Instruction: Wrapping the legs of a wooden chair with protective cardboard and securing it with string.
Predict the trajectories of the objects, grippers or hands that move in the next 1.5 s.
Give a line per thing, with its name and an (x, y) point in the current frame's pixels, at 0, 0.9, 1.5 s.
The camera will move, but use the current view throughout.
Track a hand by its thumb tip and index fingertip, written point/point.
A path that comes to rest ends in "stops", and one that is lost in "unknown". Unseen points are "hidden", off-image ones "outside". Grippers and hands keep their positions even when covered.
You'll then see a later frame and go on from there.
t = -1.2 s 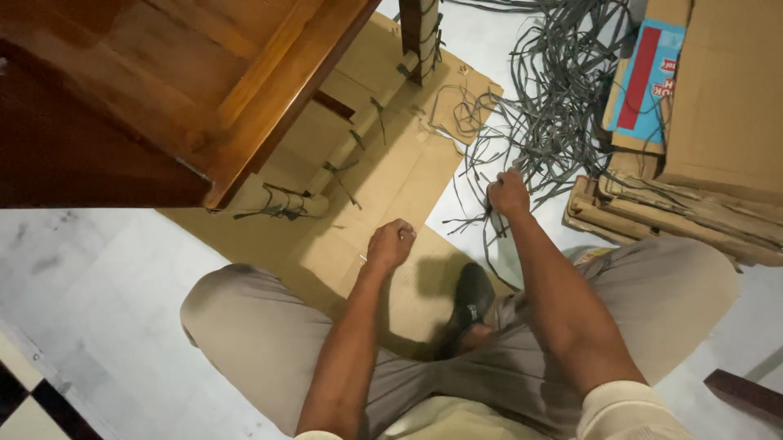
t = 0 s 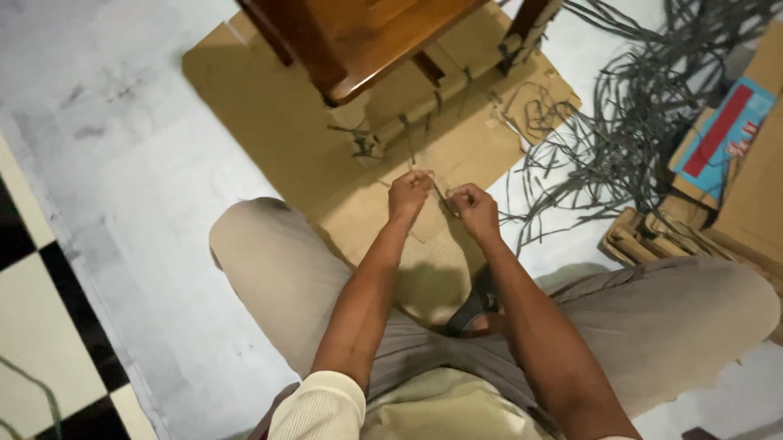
dark piece of string: (445, 199) (375, 167) (367, 177)
left hand: (433, 177)/(432, 181) (338, 155)/(347, 151) (342, 153)/(358, 151)
right hand: (451, 196)/(451, 195) (397, 177)/(396, 178) (383, 183)/(380, 179)

